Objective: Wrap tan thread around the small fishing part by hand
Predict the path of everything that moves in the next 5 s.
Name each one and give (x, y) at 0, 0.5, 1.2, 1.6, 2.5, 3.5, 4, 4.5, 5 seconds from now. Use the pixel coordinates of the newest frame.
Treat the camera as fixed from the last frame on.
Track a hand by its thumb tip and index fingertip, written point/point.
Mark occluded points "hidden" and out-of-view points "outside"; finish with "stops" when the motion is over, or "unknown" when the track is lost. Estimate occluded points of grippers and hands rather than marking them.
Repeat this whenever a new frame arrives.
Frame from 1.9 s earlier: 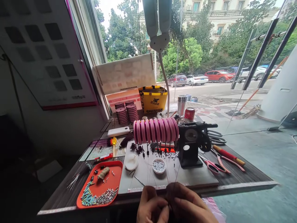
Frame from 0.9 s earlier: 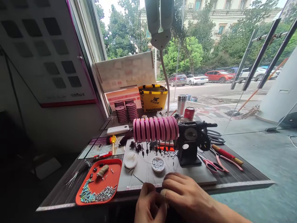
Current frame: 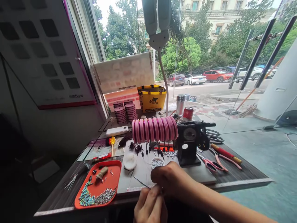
tan thread spool: (155, 175) hidden hidden hidden hidden (166, 176) (166, 177) stops
small dark fishing part: hidden hidden (175, 205) hidden hidden (165, 190) (172, 202) (170, 202) hidden
left hand: (157, 195)/(169, 195) (173, 198)/(171, 206) (173, 208)/(173, 208) (174, 207)/(175, 215) (167, 196)/(175, 203) (164, 199)/(175, 199) (168, 206)/(166, 200) (171, 203)/(169, 207) unknown
right hand: (156, 177)/(158, 189) (168, 208)/(159, 207) outside outside (169, 192)/(166, 186) (163, 185)/(167, 189) outside/(175, 221) outside (161, 186)/(166, 191)

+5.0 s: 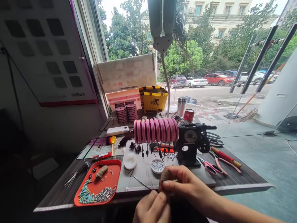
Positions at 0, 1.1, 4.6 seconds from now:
right hand: (161, 186)/(167, 191) (162, 186)/(170, 190) (164, 195)/(167, 195)

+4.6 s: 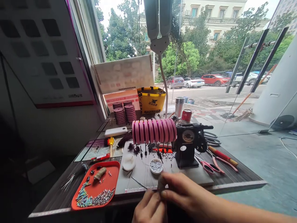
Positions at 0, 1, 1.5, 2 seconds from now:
right hand: (163, 195)/(166, 195) (159, 190)/(166, 195) (168, 215)/(168, 219) (177, 221)/outside

